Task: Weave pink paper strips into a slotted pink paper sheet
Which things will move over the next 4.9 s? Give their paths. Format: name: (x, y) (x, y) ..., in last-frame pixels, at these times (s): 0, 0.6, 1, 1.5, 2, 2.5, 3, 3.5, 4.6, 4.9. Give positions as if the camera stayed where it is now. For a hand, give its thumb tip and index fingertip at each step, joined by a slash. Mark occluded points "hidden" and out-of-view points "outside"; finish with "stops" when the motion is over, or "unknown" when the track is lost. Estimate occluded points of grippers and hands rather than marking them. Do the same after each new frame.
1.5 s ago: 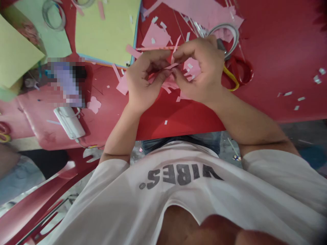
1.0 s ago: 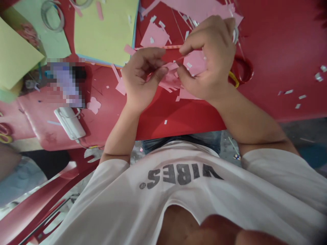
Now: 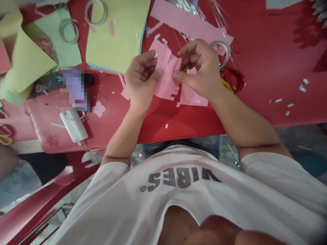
slotted pink paper sheet: (168, 73) (169, 71) (169, 75) (170, 77) (170, 80) (170, 81) (166, 90) stops
white tape roll: (219, 55) (219, 55) (219, 55) (219, 55) (219, 55) (219, 55) (219, 55) (219, 55) (212, 56) (211, 52)
left hand: (160, 72)/(152, 53) (166, 78)/(160, 65) (167, 80)/(163, 72) (171, 81)/(167, 74) (172, 78)/(168, 79) (169, 75)/(165, 81) (166, 74)/(159, 55) (137, 94)/(141, 38) (110, 69)/(142, 31) (112, 59)/(152, 37)
right hand: (172, 77)/(181, 58) (189, 53)/(184, 48) (176, 81)/(176, 67) (176, 77)/(177, 75) (177, 79)/(176, 77) (172, 81)/(177, 81) (191, 52)/(188, 49) (165, 103)/(159, 90) (199, 58)/(209, 55) (201, 66)/(205, 66)

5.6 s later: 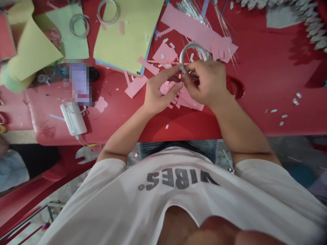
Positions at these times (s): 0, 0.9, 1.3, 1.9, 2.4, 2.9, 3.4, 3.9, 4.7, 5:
white tape roll: (195, 59) (193, 63) (196, 57) (201, 67) (202, 61) (203, 62) (204, 61) (203, 62) (206, 68) (203, 64)
left hand: (180, 87)/(181, 65) (178, 77)/(177, 78) (160, 64)/(161, 69) (176, 86)/(181, 66) (176, 96)/(188, 71) (178, 96)/(189, 72) (178, 94)/(189, 71) (179, 94)/(189, 71) (170, 88)/(183, 62) (176, 87)/(186, 67)
right hand: (185, 76)/(184, 74) (181, 83)/(181, 81) (185, 76)/(186, 77) (188, 74)/(188, 72) (186, 79)/(189, 79) (186, 78)/(189, 79) (188, 77)/(191, 82) (188, 78)/(191, 79) (197, 63)/(190, 60) (190, 68)/(187, 70)

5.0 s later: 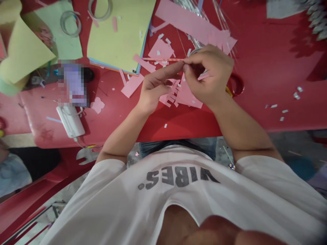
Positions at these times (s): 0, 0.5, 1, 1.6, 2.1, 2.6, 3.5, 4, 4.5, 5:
slotted pink paper sheet: (170, 93) (170, 93) (170, 93) (170, 93) (170, 93) (170, 93) (168, 87) (170, 83) (171, 85) (170, 75)
white tape roll: (199, 61) (200, 58) (200, 57) (204, 56) (201, 57) (204, 56) (202, 60) stops
left hand: (172, 85)/(182, 64) (174, 88)/(184, 69) (177, 85)/(186, 61) (170, 78)/(182, 51) (174, 87)/(187, 60) unknown
right hand: (186, 65)/(184, 67) (186, 69)/(188, 73) (189, 69)/(187, 71) (189, 71)/(181, 54) (189, 70)/(182, 66) (185, 71)/(184, 72) (187, 63)/(185, 64) (178, 69)/(178, 77) unknown

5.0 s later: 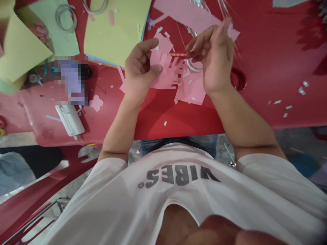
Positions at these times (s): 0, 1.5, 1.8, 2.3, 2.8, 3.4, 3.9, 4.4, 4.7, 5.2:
slotted pink paper sheet: (166, 69) (166, 63) (165, 64) (167, 64) (167, 66) (164, 69) (165, 75) (163, 75) (160, 73) (164, 77)
left hand: (163, 72)/(156, 43) (159, 65)/(159, 58) (164, 66)/(161, 60) (163, 65)/(160, 61) (163, 64)/(159, 59) (162, 66)/(158, 57) (161, 65)/(156, 54) (159, 68)/(155, 58) (158, 69)/(159, 60) (161, 70)/(162, 60)
right hand: (227, 14)/(195, 50) (184, 53)/(174, 79) (184, 52)/(174, 73) (185, 50)/(174, 71) (188, 48)/(174, 70) (187, 54)/(170, 62) (193, 47)/(179, 60) (176, 77)/(162, 78) (176, 79)/(162, 81) (188, 53)/(168, 73)

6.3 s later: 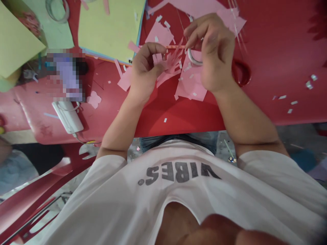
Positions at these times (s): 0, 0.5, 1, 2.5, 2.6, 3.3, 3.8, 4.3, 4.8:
slotted pink paper sheet: (169, 66) (168, 69) (168, 69) (173, 73) (172, 74) (167, 68) (163, 51) (164, 56) (166, 65)
left hand: (168, 66)/(164, 53) (166, 62)/(161, 50) (165, 61)/(162, 44) (171, 79)/(167, 76) (172, 81)/(164, 78) (170, 71)/(160, 70) (158, 63)/(159, 57) (166, 60)/(164, 61) (169, 63)/(166, 60)
right hand: (213, 25)/(184, 50) (220, 15)/(180, 50) (246, 9)/(177, 63) outside/(199, 50) outside/(202, 43) outside/(203, 27) outside/(202, 35) outside/(203, 36) (201, 56)/(173, 63)

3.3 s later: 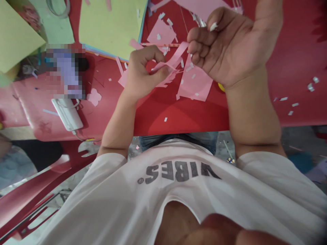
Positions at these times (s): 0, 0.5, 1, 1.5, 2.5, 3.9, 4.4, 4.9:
slotted pink paper sheet: (170, 67) (166, 49) (166, 54) (169, 63) (170, 64) stops
left hand: (172, 69)/(162, 68) (161, 61)/(162, 55) (169, 58)/(167, 59) (172, 61)/(169, 58) (172, 63)/(167, 66) (171, 63)/(167, 62) (172, 61)/(168, 63) (172, 60)/(169, 63)
right hand: outside/(208, 25) outside/(206, 33) outside/(207, 34) (206, 54)/(176, 61) (201, 53)/(178, 65) (224, 16)/(179, 51) (215, 27)/(175, 52) (215, 23)/(172, 52)

